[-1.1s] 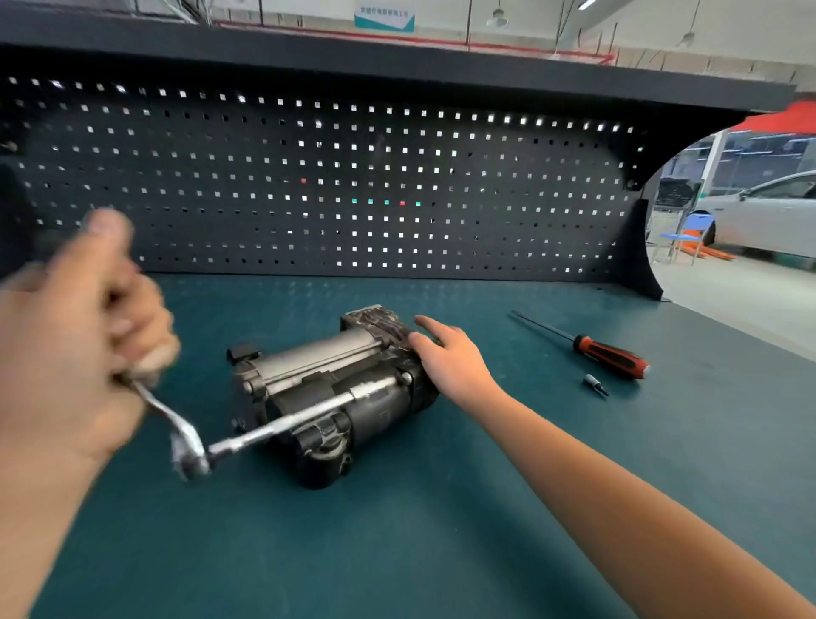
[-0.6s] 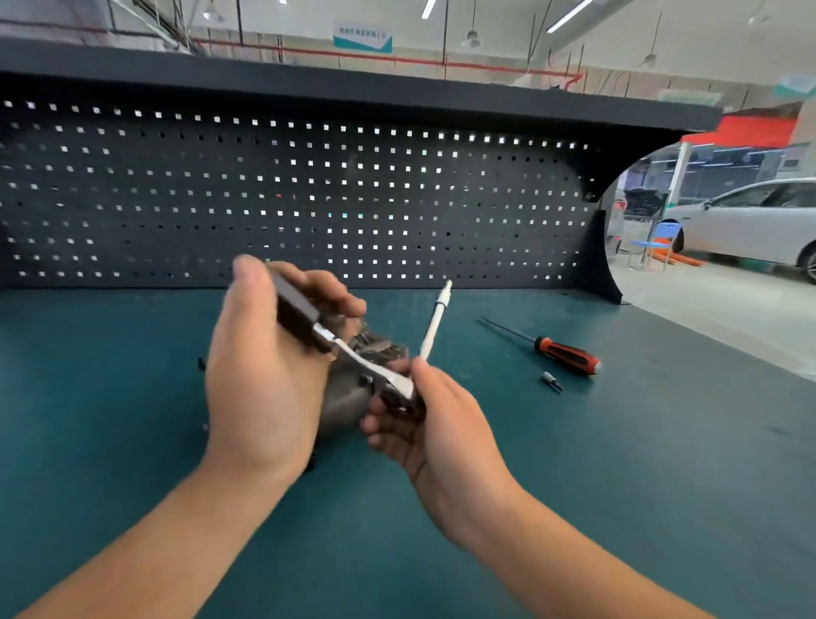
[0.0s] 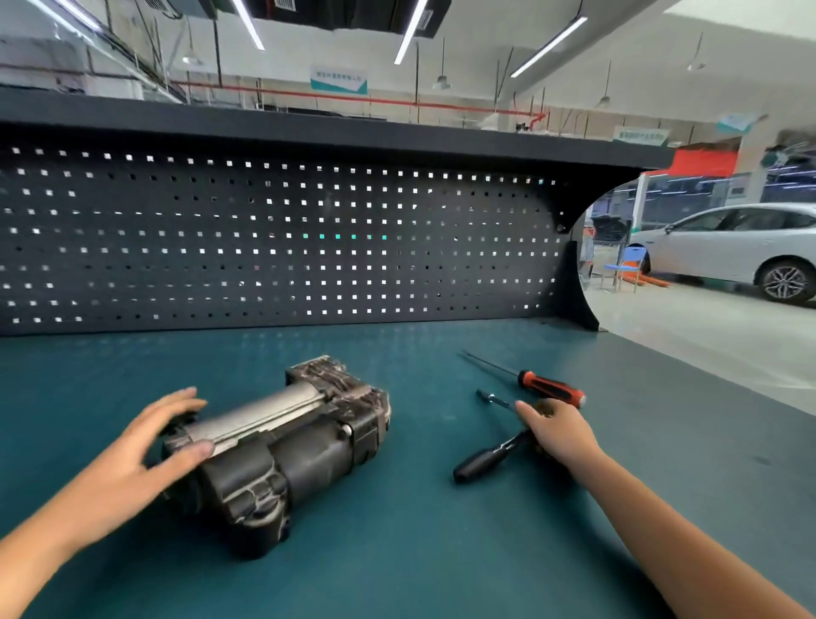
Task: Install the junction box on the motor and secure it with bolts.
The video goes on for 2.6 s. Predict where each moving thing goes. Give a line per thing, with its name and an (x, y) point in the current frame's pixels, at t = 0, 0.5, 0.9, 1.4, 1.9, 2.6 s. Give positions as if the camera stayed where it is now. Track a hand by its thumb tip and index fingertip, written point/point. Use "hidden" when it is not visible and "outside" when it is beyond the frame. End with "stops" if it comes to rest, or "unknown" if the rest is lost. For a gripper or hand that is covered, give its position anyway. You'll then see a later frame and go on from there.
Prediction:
black and silver motor assembly: (283, 444) (249, 480) (272, 487) (301, 474) (307, 461) (221, 496)
left hand: (201, 461)/(213, 406) (218, 519)/(229, 417) (270, 496)/(245, 393) (297, 542)/(291, 446) (272, 386)/(272, 383) (141, 542)/(128, 440)
right hand: (513, 402)/(520, 415) (423, 446)/(422, 415) (367, 416)/(371, 396) (378, 389)/(404, 360) (201, 565)/(219, 522) (323, 507)/(306, 472)

